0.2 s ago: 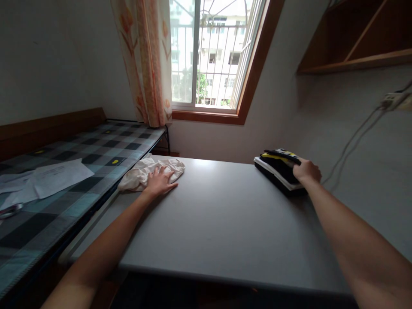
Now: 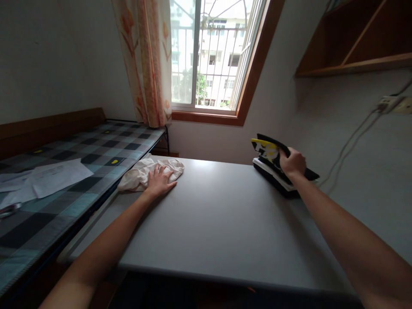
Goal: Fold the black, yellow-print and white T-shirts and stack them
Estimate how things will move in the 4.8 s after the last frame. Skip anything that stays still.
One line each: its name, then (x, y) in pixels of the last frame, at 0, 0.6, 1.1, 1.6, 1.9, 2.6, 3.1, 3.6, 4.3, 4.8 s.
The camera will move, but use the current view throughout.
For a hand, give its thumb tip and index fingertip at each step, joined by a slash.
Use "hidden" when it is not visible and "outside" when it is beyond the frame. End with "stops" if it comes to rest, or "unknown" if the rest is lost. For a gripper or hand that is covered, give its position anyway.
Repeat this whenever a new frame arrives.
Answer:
black T-shirt with yellow print: (272, 151) (208, 167) (215, 179) (211, 185) (211, 182) (212, 185) (214, 194) (221, 183) (221, 209) (168, 134)
left hand: (177, 182)/(174, 173) (187, 179)/(186, 167) (193, 194)/(196, 184) (188, 187)/(192, 187) (165, 170)/(165, 162) (188, 190)/(200, 182) (195, 198)/(202, 199) (186, 186)/(189, 175) (213, 196)/(214, 180) (164, 147)/(169, 137)
right hand: (280, 151)/(281, 151) (215, 160)/(213, 166) (247, 167)/(246, 165) (223, 185)/(221, 178) (263, 181)/(263, 171) (221, 186)/(218, 187) (210, 189)/(207, 184) (254, 150)/(250, 146) (218, 163)/(209, 160) (258, 161)/(255, 162)

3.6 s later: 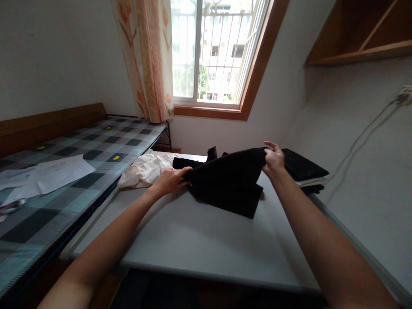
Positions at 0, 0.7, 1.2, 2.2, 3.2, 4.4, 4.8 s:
black T-shirt with yellow print: (225, 180) (229, 209) (170, 128) (165, 168) stops
plain black T-shirt: (301, 165) (301, 165) (301, 165) hidden (230, 187) (225, 190) (224, 190)
left hand: (189, 183)/(191, 172) (217, 193)/(218, 177) (165, 142)/(170, 132) (175, 181)/(177, 171) (174, 181)/(175, 173) (201, 182)/(210, 179) (215, 188)/(218, 184)
right hand: (260, 145)/(256, 141) (223, 159)/(213, 156) (264, 157)/(262, 158) unknown

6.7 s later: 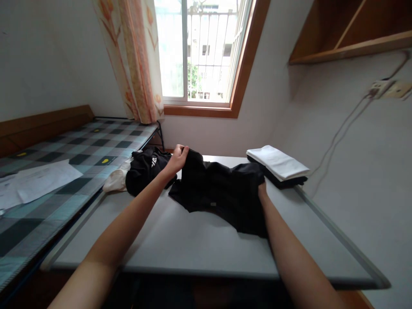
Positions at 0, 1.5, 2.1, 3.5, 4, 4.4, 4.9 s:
plain black T-shirt: (220, 191) (151, 165) (157, 168) (146, 166) stops
white T-shirt: (277, 162) (277, 162) (277, 162) (278, 158) (234, 157) (203, 188) (213, 192)

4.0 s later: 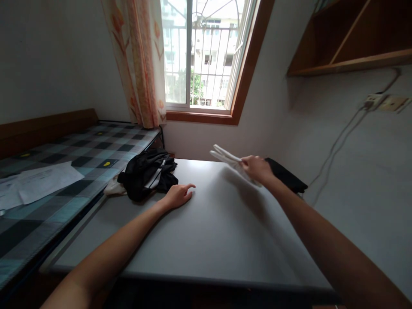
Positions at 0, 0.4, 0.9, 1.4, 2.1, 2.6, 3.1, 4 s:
white T-shirt: (235, 164) (205, 194) (213, 198) (214, 199) (215, 200) (227, 189) (224, 204) (221, 193)
left hand: (191, 193)/(195, 187) (190, 186)/(192, 181) (195, 194)/(197, 187) (195, 194)/(197, 188) (201, 186)/(212, 177) (200, 189)/(197, 195) (228, 189)/(223, 176) unknown
right hand: (241, 163)/(242, 166) (220, 166)/(218, 171) (221, 192)/(221, 182) (219, 192)/(212, 182) (218, 184)/(213, 185) (271, 174)/(269, 167) (256, 172)/(250, 170) (296, 181)/(299, 179)

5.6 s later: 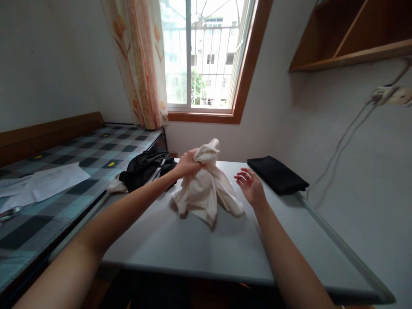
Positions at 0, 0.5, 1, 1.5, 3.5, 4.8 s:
white T-shirt: hidden (159, 147) (149, 166) stops
black T-shirt with pink lettering: (278, 174) (278, 174) (278, 174) (273, 173) (229, 186) (234, 229)
right hand: (247, 169)/(242, 171) (244, 170)/(241, 170) (243, 172)/(242, 174) (271, 182)/(273, 176) (248, 174)/(246, 167) unknown

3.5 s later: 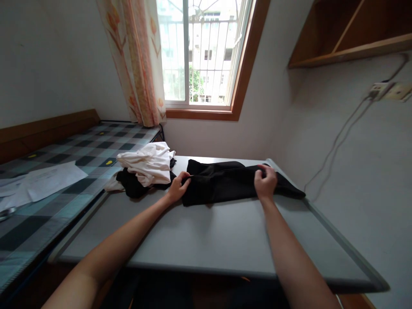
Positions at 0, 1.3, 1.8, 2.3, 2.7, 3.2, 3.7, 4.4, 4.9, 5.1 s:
black T-shirt with pink lettering: (232, 182) (237, 225) (238, 223) (208, 179) (214, 175) (179, 170) (151, 166) (141, 151) (136, 172) (136, 172)
left hand: (190, 178)/(190, 178) (208, 186)/(206, 190) (214, 181)/(225, 172) (150, 132)/(155, 131) (211, 159)/(217, 134) unknown

